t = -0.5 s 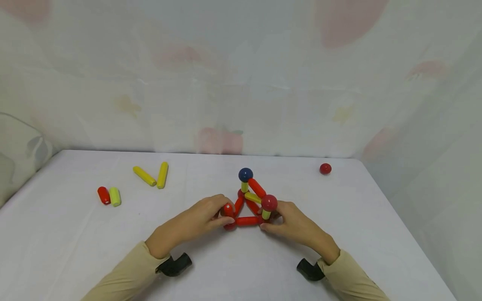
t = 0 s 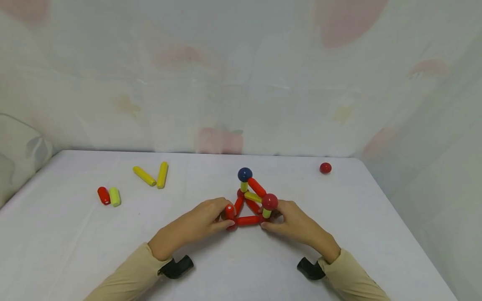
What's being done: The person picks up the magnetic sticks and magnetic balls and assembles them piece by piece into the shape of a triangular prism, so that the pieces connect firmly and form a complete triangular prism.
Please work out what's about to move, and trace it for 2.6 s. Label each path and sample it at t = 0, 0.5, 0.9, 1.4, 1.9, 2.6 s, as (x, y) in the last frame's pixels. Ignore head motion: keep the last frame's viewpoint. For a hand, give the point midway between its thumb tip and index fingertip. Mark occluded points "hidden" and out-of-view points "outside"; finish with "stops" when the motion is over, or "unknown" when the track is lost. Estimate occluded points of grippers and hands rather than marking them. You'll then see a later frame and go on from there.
right hand: (256, 222) (257, 223) (264, 215) (285, 195) (301, 178) unknown

